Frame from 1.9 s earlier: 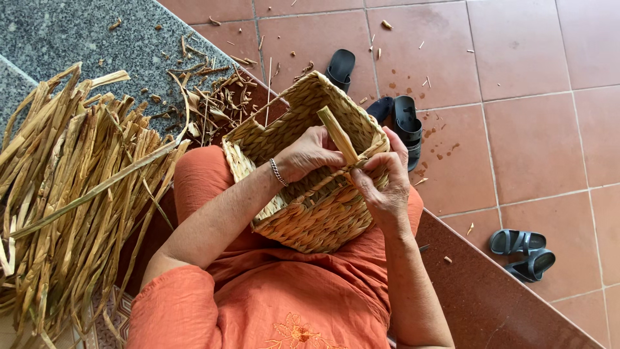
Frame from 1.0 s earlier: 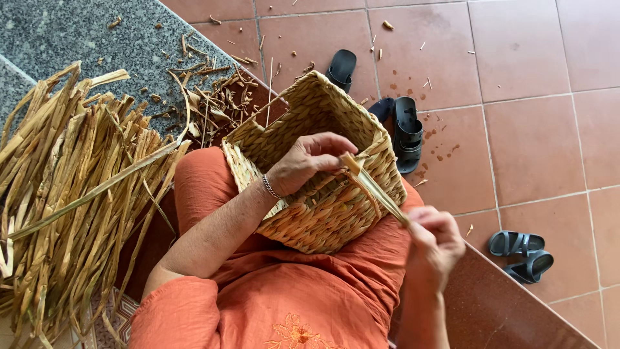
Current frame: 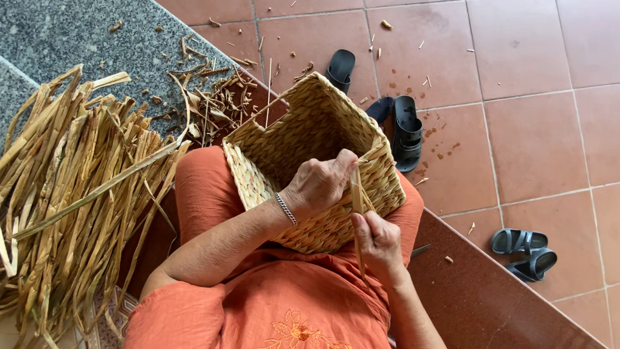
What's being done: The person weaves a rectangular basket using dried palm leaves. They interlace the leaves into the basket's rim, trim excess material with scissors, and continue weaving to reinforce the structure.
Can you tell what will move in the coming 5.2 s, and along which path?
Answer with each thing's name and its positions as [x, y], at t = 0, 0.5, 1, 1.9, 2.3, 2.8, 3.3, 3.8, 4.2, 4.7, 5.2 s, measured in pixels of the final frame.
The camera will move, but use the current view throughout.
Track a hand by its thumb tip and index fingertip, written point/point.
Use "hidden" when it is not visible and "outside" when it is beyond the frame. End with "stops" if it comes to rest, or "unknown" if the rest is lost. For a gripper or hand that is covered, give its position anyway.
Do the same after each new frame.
single dried palm leaf strip: [358, 218] [354, 200] [295, 144] [313, 127] [328, 141] [340, 141] [340, 144] [391, 201] [341, 200] [339, 197] [322, 192]
left hand: [355, 163]/[349, 162] [343, 192]/[351, 158] [329, 162]/[325, 142] [301, 140]/[301, 106] [318, 132]/[332, 135] [346, 158]/[349, 146] [346, 158]/[355, 142] [341, 155]/[352, 149] [352, 159]/[350, 157] [330, 165]/[339, 167] [324, 179]/[342, 169]
right hand: [354, 216]/[362, 230] [349, 221]/[357, 238] [361, 161]/[389, 128] [361, 166]/[388, 134] [357, 165]/[375, 161] [354, 168]/[362, 166] [353, 170]/[361, 168] [441, 242]/[438, 240] [347, 238]/[345, 241] [349, 231]/[340, 234] [321, 226]/[313, 223]

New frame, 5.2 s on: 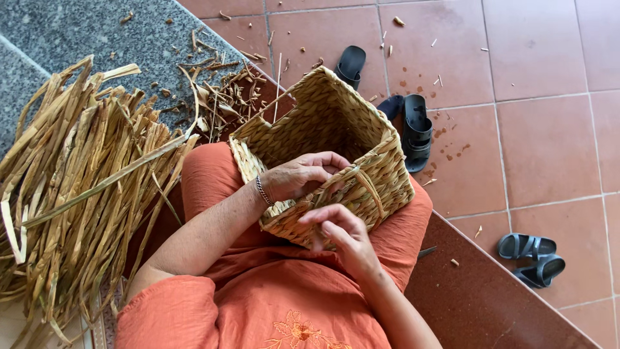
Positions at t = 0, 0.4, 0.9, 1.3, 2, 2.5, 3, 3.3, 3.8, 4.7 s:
single dried palm leaf strip: [329, 190] [339, 176] [344, 162] [340, 137] [352, 166] [359, 170] [365, 168] [397, 171] [401, 161] [385, 158]
left hand: [332, 178]/[350, 168] [338, 177]/[347, 176] [336, 148]/[342, 142] [337, 121]/[343, 114] [345, 160]/[353, 158] [355, 165]/[362, 164] [357, 163]/[363, 163] [365, 183]/[362, 150] [364, 170]/[364, 157] [367, 166]/[376, 159]
right hand: [327, 225]/[320, 222] [369, 171]/[413, 125] [370, 171]/[395, 134] [370, 177]/[395, 137] [371, 178]/[397, 137] [368, 176]/[400, 145] [359, 175]/[371, 170] [425, 182]/[430, 178] [436, 155]/[436, 144] [379, 165]/[400, 149]

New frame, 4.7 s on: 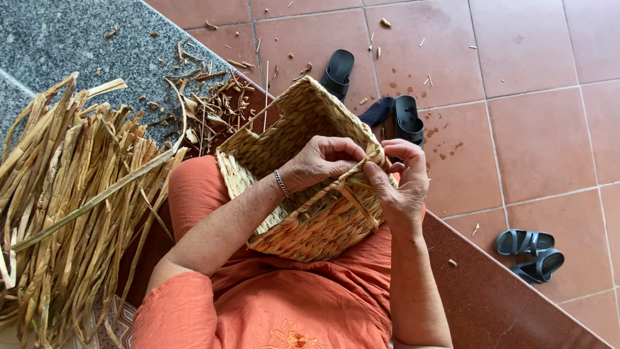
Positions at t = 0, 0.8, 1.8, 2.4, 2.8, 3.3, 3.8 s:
single dried palm leaf strip: [373, 158] [358, 146] [353, 180] [356, 178] [359, 177] [380, 170] [372, 172]
left hand: [356, 167]/[365, 159] [345, 132]/[348, 135] [339, 174]/[342, 175] [351, 178]/[344, 183] [348, 183]/[351, 182] [354, 186]/[349, 184] [351, 193]/[349, 185]
right hand: [367, 166]/[386, 148] [367, 168]/[374, 143] [365, 175]/[364, 168] [365, 175]/[362, 167] [366, 183]/[364, 174] [402, 160]/[393, 159] [384, 162]/[372, 163]

